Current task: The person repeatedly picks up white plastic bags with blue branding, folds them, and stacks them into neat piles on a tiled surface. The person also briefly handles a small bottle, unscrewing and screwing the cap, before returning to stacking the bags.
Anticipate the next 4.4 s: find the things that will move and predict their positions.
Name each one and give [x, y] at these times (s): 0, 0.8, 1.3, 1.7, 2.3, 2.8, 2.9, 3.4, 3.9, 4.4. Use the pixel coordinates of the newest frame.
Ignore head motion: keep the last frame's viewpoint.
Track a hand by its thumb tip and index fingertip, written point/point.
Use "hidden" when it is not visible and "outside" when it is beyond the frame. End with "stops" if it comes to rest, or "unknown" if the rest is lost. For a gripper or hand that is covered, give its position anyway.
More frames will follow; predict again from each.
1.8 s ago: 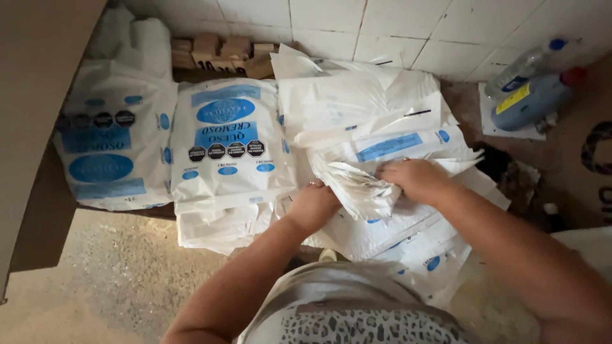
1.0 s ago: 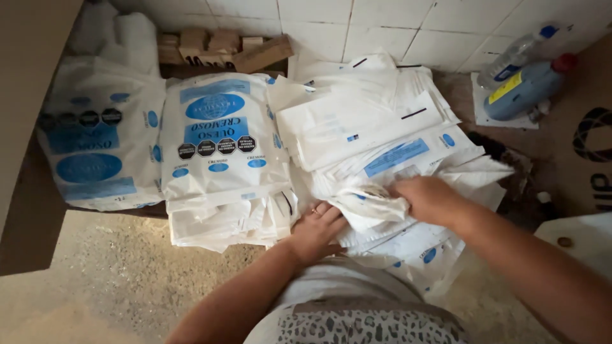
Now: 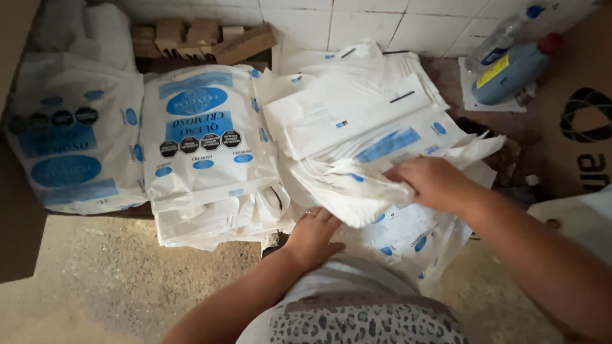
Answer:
bunch of white plastic bags with blue branding: [378, 145] [383, 160] [380, 152] [383, 148] [384, 150] [376, 134] [372, 135] [352, 133] [356, 151] [361, 162]
left hand: [343, 247]/[342, 218] [361, 218]/[354, 214] [353, 234]/[350, 242] [330, 230]/[325, 233] [319, 177]/[321, 182] [290, 98]/[271, 87] [287, 103]/[270, 107] [292, 146]/[287, 143] [275, 137]/[275, 141] [279, 135]/[274, 141]
right hand: [411, 187]/[392, 177] [408, 222]/[394, 194] [436, 190]/[414, 164] [447, 184]/[439, 173] [446, 188]/[440, 178] [398, 181]/[384, 166] [390, 175]/[380, 160] [354, 174]/[346, 165] [351, 217]/[346, 209] [344, 247]/[334, 213]

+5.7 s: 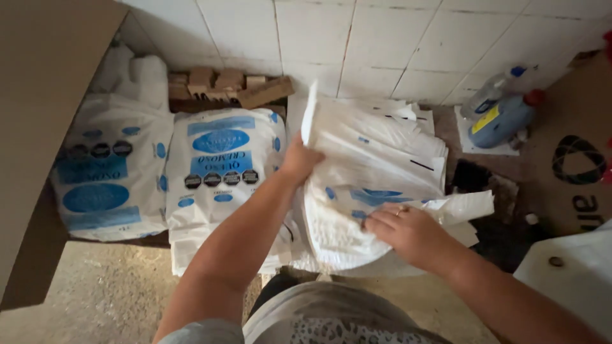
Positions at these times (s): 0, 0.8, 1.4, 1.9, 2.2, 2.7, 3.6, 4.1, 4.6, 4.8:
bunch of white plastic bags with blue branding: [375, 183] [372, 173] [374, 147] [386, 176] [365, 178] [368, 187] [372, 177] stops
left hand: [324, 154]/[310, 132] [338, 203]/[345, 190] [324, 163]/[331, 148] [345, 211]/[360, 204] [346, 249]/[349, 241] [344, 250]/[351, 239] [338, 254]/[354, 237] [329, 203]/[307, 172] [319, 214]/[310, 178] [320, 213]/[310, 180]
right hand: [374, 231]/[363, 220] [347, 223]/[343, 212] [421, 229]/[436, 202] [441, 173]/[437, 192] [459, 105]/[458, 118] [366, 183]/[366, 168] [359, 154]/[373, 130] [381, 180]/[390, 150] [344, 129]/[347, 98] [324, 128]/[330, 91]

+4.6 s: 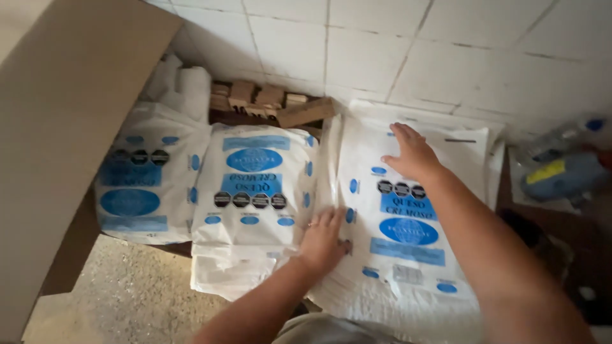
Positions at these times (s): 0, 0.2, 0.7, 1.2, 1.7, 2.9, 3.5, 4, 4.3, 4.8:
bunch of white plastic bags with blue branding: [409, 220] [409, 218] [410, 215] [412, 218] [412, 196] [439, 203] [435, 196] [439, 191] [429, 194] [435, 189]
left hand: [347, 248]/[342, 208] [348, 246]/[342, 210] [350, 248]/[344, 210] [349, 247]/[343, 211] [359, 241]/[355, 207] [371, 209]/[371, 195] [405, 243]/[403, 221] [381, 226]/[387, 210] [381, 226]/[380, 218] [371, 222]/[369, 218]
right hand: [385, 159]/[393, 126] [363, 156]/[375, 116] [373, 158]/[369, 139] [396, 166]/[370, 152] [466, 164]/[462, 135] [445, 236]/[450, 229] [414, 243]/[423, 218] [439, 228]/[445, 217] [420, 230]/[423, 221] [428, 215]/[421, 206]

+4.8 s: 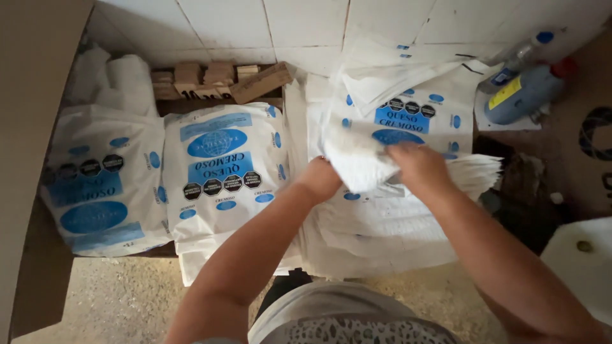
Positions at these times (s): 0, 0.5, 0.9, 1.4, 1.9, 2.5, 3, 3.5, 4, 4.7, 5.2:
bunch of white plastic bags with blue branding: [402, 134] [395, 147] [388, 168] [374, 178] [373, 172] [372, 163] [378, 167] stops
left hand: [347, 181]/[345, 177] [351, 204]/[348, 201] [321, 225]/[318, 227] [318, 225]/[309, 224] [380, 159]/[371, 122] [385, 272]/[385, 210] [329, 255]/[357, 219] [337, 252]/[358, 216] [351, 242]/[361, 216] [301, 200]/[307, 202] [325, 189]/[317, 184]
right hand: [400, 161]/[392, 153] [388, 192]/[382, 180] [385, 225]/[368, 210] [365, 251]/[352, 240] [363, 260]/[356, 219] [347, 243]/[346, 203] [428, 257]/[421, 228] [416, 280]/[423, 224] [392, 234]/[382, 222] [369, 255]/[371, 210] [340, 270]/[348, 207]

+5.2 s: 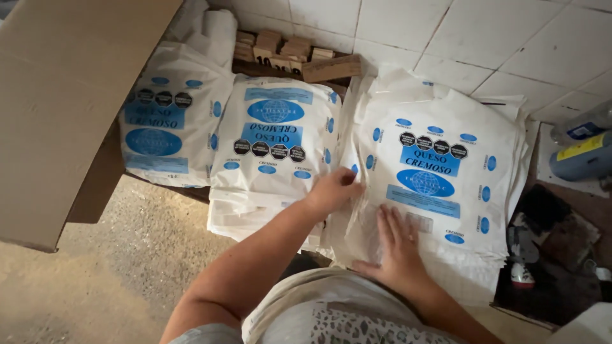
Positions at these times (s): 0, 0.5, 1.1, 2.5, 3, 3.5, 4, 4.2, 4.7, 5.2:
bunch of white plastic bags with blue branding: [427, 182] [429, 181] [428, 180] [434, 183] [431, 176] [438, 177] [434, 185] [431, 183] [437, 194] [432, 188]
left hand: [365, 185]/[357, 179] [383, 214]/[365, 206] [372, 196]/[345, 207] [386, 230]/[387, 226] [373, 239]/[385, 217] [380, 259]/[398, 236] [352, 185]/[358, 188] [346, 169]/[349, 168] [390, 145]/[399, 135] [426, 164]/[446, 159]
right hand: [353, 267]/[381, 211] [404, 210]/[408, 229] [406, 220]/[414, 232] [391, 253]/[402, 226] [408, 226]/[403, 210] [399, 230]/[396, 218] [393, 249]/[384, 226] [397, 254]/[393, 226] [370, 259]/[380, 231] [380, 250]/[374, 232]

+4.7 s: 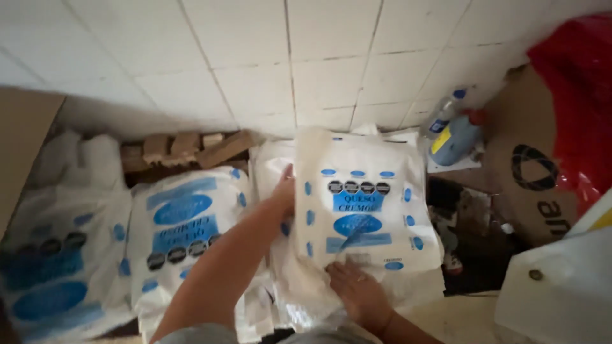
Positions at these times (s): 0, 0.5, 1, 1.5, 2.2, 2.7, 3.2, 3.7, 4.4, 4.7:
bunch of white plastic bags with blue branding: [361, 220] [348, 220] [344, 216] [345, 205] [338, 217] stops
left hand: [309, 190]/[313, 178] [333, 203]/[347, 192] [336, 218]/[334, 188] [315, 248]/[315, 223] [300, 273]/[296, 264] [315, 295]/[310, 265] [307, 289]/[297, 269] [342, 269]/[341, 241] [340, 257]/[334, 221] [342, 255]/[335, 220]
right hand: [326, 311]/[325, 277] [333, 296]/[320, 282] [328, 329]/[323, 279] [331, 287]/[320, 256] [363, 298]/[367, 254] [371, 293]/[361, 278] [440, 271]/[436, 253] [446, 249]/[465, 233] [418, 200]/[450, 182] [431, 185]/[468, 160]

